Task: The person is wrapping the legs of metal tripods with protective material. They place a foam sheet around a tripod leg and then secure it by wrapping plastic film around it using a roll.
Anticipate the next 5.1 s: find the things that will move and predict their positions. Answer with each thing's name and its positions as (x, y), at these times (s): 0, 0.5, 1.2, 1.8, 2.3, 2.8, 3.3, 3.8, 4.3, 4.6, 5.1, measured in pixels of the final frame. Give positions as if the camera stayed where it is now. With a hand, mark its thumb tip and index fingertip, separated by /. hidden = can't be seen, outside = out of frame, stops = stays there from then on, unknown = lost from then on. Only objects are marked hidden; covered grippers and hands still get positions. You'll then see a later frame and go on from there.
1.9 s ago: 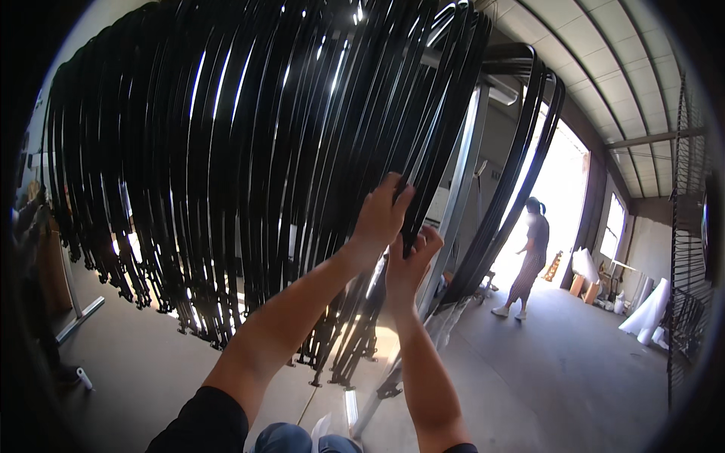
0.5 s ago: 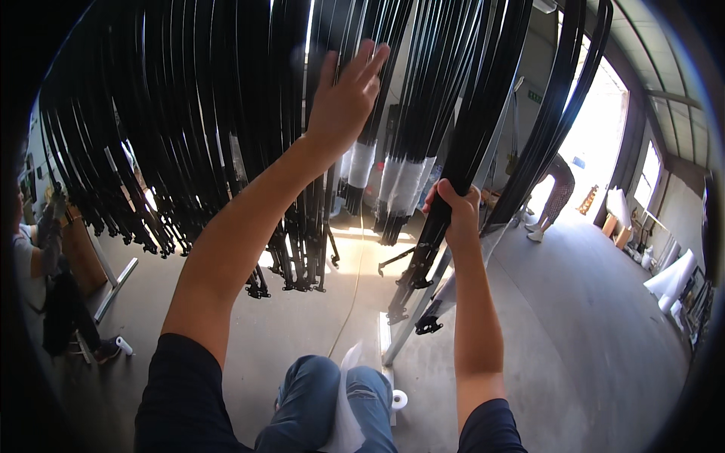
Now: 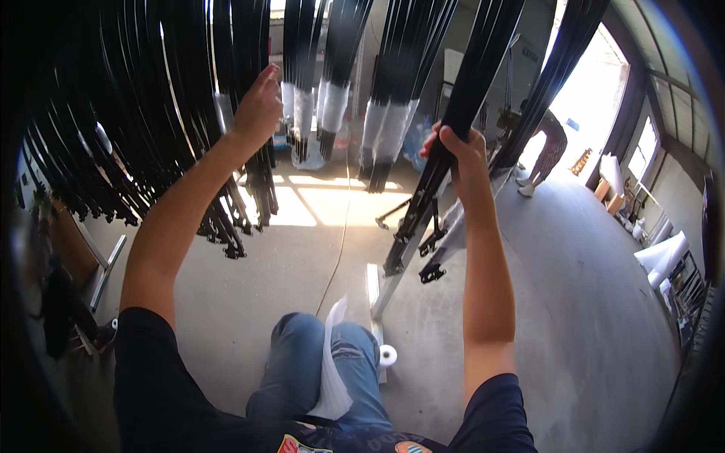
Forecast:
bundle of black metal tripod legs: (462, 108) (423, 147) (408, 159) (418, 143) (393, 166) (380, 189) (381, 191) (383, 188) stops
left hand: (267, 99)/(266, 102) (311, 120)/(302, 127) (361, 173)/(359, 169) (411, 181)/(412, 165) (379, 178)/(379, 169) (367, 185)/(362, 183) (366, 204)/(364, 195) (370, 209)/(364, 211) (399, 210)/(388, 194) (405, 205)/(396, 198) (401, 210)/(392, 202)
right hand: (444, 124)/(436, 126) (438, 146)/(417, 139) (407, 169)/(405, 158) (415, 184)/(404, 165) (391, 178)/(391, 179) (406, 176)/(387, 181) (410, 182)/(388, 191) (404, 200)/(385, 203) (390, 215)/(378, 201) (393, 209)/(382, 200) (392, 203)/(385, 193)

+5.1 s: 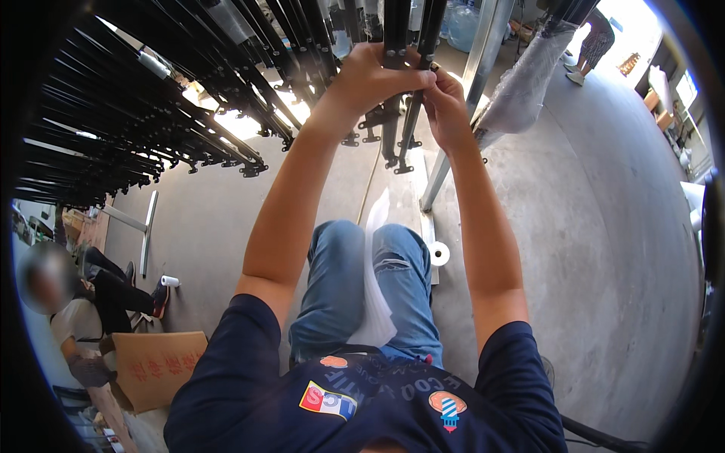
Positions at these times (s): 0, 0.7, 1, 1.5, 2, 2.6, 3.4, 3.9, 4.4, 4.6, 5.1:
bundle of black metal tripod legs: (408, 51) (388, 45) (397, 43) (403, 49) (398, 35) (393, 39) (391, 35) (402, 28) outside outside hidden
left hand: (432, 80)/(419, 72) (410, 75)/(400, 70) (421, 72)/(411, 70) (433, 68)/(419, 65) (431, 68)/(429, 62) (414, 79)/(405, 72) (413, 71)/(400, 64) (417, 56)/(413, 38) outside outside outside
right hand: (420, 74)/(408, 63) (424, 86)/(425, 81) (426, 92)/(426, 87) (418, 107)/(417, 86) (451, 75)/(433, 74) (425, 77)/(429, 73) (408, 81)/(406, 79) (422, 84)/(422, 65) (405, 34)/(418, 17) (409, 33)/(423, 21) (437, 5)/(454, 1)

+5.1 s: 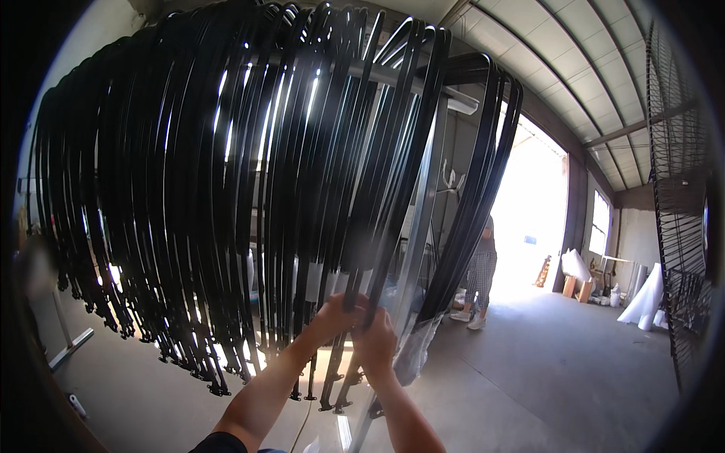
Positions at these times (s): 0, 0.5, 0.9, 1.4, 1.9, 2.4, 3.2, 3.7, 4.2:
bundle of black metal tripod legs: (385, 221) (380, 226) (363, 276) (344, 316) (342, 326) (343, 325) (345, 333) stops
left hand: (368, 314)/(368, 304) (360, 314)/(357, 307) (358, 311)/(363, 300) (353, 333)/(353, 321) (348, 338)/(345, 333) (352, 346)/(353, 332) (345, 354)/(340, 350) (342, 357)/(341, 353) (341, 359)/(344, 352)
right hand: (363, 319)/(372, 316) (369, 325)/(376, 319) (361, 320)/(357, 309) (358, 334)/(358, 336) (361, 351)/(354, 347) (357, 350)/(353, 349) (350, 356)/(346, 353) (351, 354)/(351, 352) (362, 355)/(354, 352)

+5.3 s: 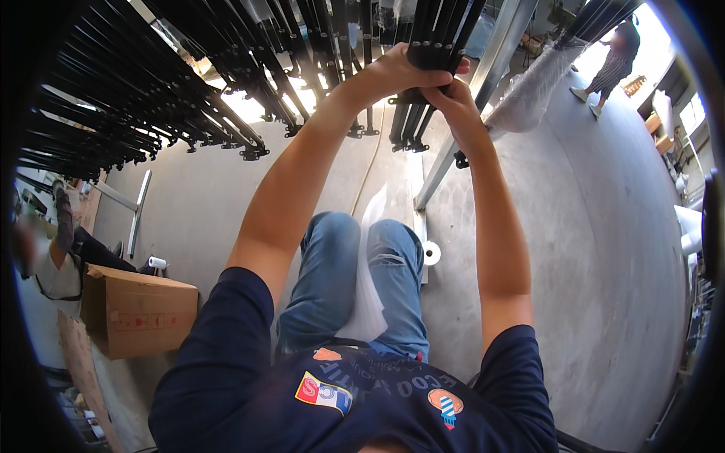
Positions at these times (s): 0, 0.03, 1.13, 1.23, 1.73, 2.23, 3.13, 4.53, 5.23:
bundle of black metal tripod legs: (435, 48) (435, 49) (412, 128) (412, 128) (412, 128) (412, 128) (412, 128) (462, 54) (428, 53)
white foam sheet: hidden hidden hidden hidden (368, 278) (367, 278) (438, 212) (444, 218) (418, 176)
left hand: (454, 78)/(462, 65) (453, 81)/(460, 68) (372, 184)/(380, 178) (363, 197)/(372, 190) (362, 227)/(358, 213) (355, 234)/(352, 218) (375, 153)/(374, 120) (451, 119)/(455, 93) (414, 129)/(428, 114)
right hand: (423, 85)/(416, 81) (423, 86)/(416, 82) (439, 238)/(433, 234) (424, 227)/(417, 224) (366, 224)/(367, 226) (367, 221)/(367, 220) (489, 183)/(482, 180) (482, 181)/(482, 178) (449, 141)/(453, 140)

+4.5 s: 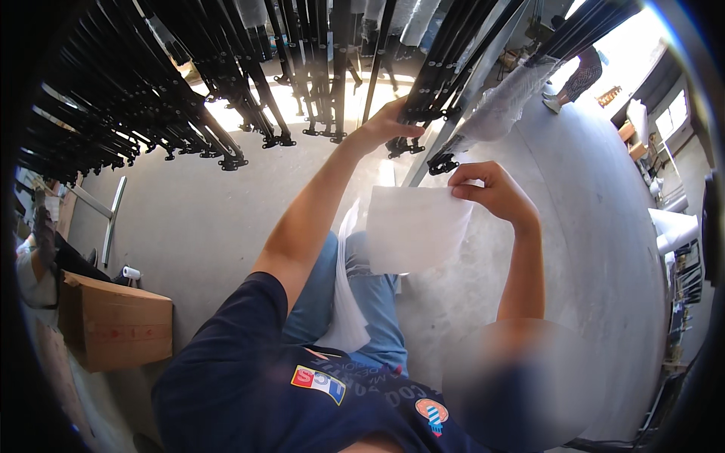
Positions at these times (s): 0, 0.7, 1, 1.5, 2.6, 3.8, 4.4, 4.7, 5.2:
bundle of black metal tripod legs: (439, 70) (407, 70) (385, 65) (335, 28) stops
white foam sheet: (419, 229) (393, 188) (398, 177) (396, 160) (401, 126) (372, 113) (387, 116) (382, 110) (385, 94)
left hand: (426, 133)/(431, 108) (390, 142)/(404, 128) (379, 160)/(389, 124) (310, 94)/(360, 90) (297, 37)/(360, 30) (325, 58)/(326, 39) (332, 67)/(322, 67) (320, 74)/(320, 75) (320, 88)/(318, 73)
right hand: (456, 193)/(456, 189) (424, 155)/(428, 153) (407, 129)/(406, 123) (402, 110)/(410, 111) (423, 98)/(415, 77) (397, 74)/(384, 71) (405, 86)/(397, 70) (423, 79)/(421, 80) (420, 66)/(416, 71)

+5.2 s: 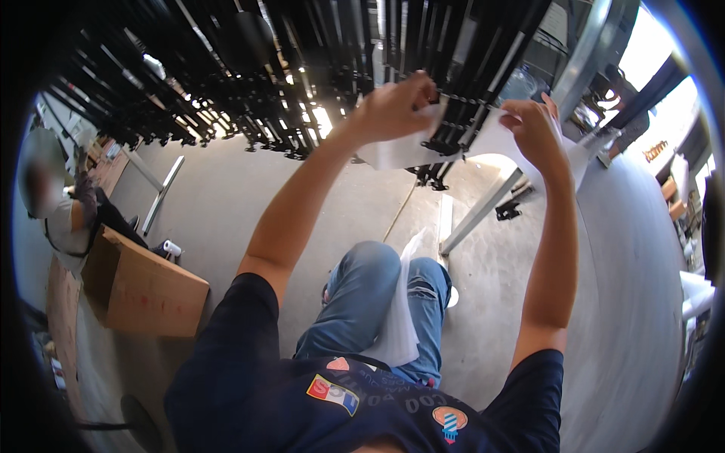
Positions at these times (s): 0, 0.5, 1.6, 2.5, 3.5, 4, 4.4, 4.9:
bundle of black metal tripod legs: (473, 79) (473, 79) (500, 88) (499, 103) (533, 109) (560, 118) (557, 114) (547, 113)
white foam sheet: (481, 138) (488, 163) (507, 165) (505, 161) (495, 155) (510, 158) (506, 156) (499, 157)
left hand: (428, 121)/(427, 107) (448, 113)/(446, 113) (499, 147)/(484, 115) (493, 140)/(468, 118) (478, 127)/(483, 117) (495, 124)/(509, 102) (497, 113)/(497, 107) (491, 106)/(495, 88)
right hand: (513, 119)/(509, 123) (506, 127)/(500, 118) (504, 119)/(503, 118) (524, 175)/(523, 161) (506, 137)/(508, 120) (522, 141)/(527, 122) (520, 139)/(526, 116) (515, 145)/(519, 108)

